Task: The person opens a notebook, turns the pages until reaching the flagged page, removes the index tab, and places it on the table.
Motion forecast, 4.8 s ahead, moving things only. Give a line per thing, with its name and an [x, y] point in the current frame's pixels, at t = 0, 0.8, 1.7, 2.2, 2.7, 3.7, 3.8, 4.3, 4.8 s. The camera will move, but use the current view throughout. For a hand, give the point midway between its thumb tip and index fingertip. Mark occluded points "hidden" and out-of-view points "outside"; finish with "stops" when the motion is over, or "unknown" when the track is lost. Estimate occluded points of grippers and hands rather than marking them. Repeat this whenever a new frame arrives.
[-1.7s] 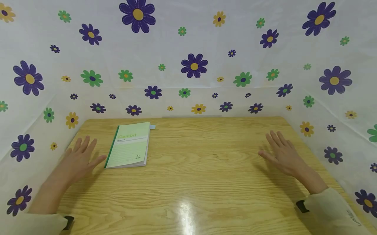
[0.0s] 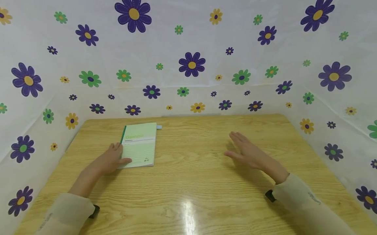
light green notebook: [138, 144] [159, 146] [177, 147] [186, 148] [192, 148] [194, 148] [194, 148] [194, 152] [195, 157]
left hand: [130, 152] [150, 152] [168, 152] [177, 154] [182, 154] [181, 154] [181, 154] [180, 159] [181, 164]
right hand: [228, 142] [216, 146] [207, 147] [204, 150] [207, 152] [210, 152] [209, 152] [210, 156] [212, 162]

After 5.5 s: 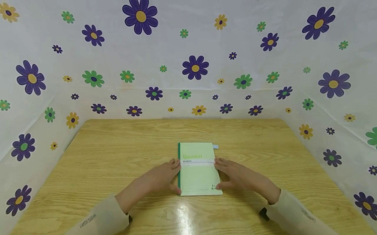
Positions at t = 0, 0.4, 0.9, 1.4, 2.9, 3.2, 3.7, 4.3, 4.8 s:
light green notebook: [198, 168] [199, 174] [200, 179] [202, 183] [203, 184] [203, 183] [203, 183] [203, 181] [199, 180]
left hand: [183, 176] [183, 183] [183, 189] [184, 194] [186, 194] [186, 194] [186, 194] [186, 189] [185, 172]
right hand: [216, 173] [217, 177] [218, 183] [220, 188] [222, 187] [222, 187] [222, 186] [219, 180] [213, 175]

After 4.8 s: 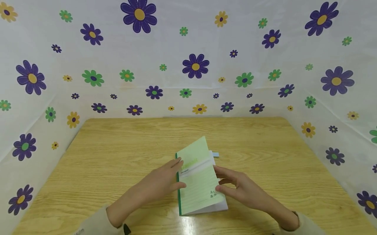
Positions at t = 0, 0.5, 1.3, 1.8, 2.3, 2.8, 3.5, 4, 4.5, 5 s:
light green notebook: [199, 180] [198, 179] [197, 182] [192, 182] [186, 180] [180, 180] [181, 180] [184, 180] stops
left hand: [185, 171] [185, 160] [185, 152] [180, 151] [175, 155] [162, 157] [150, 167] [151, 172] [151, 175] [154, 179]
right hand: [214, 175] [207, 169] [190, 170] [190, 170] [202, 169] [208, 174] [213, 177] [216, 176] unknown

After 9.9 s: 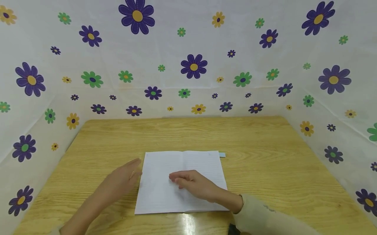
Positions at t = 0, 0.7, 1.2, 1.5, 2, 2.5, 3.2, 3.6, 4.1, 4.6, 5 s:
left hand: [144, 165] [161, 184] [159, 185] unknown
right hand: [173, 176] [180, 175] [198, 178] [210, 174] [216, 173] [216, 173] [217, 177] [215, 175] [217, 160] [214, 159] [208, 158]

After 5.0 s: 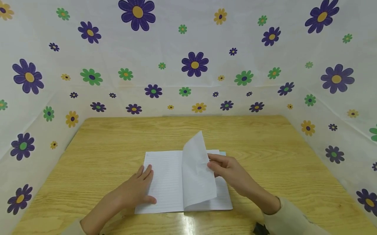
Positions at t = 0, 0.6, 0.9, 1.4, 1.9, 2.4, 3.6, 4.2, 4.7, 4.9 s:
right hand: [208, 158] [198, 159] [197, 158] [195, 157] [188, 162] [180, 169] [176, 178] [197, 178] [215, 173] [217, 172]

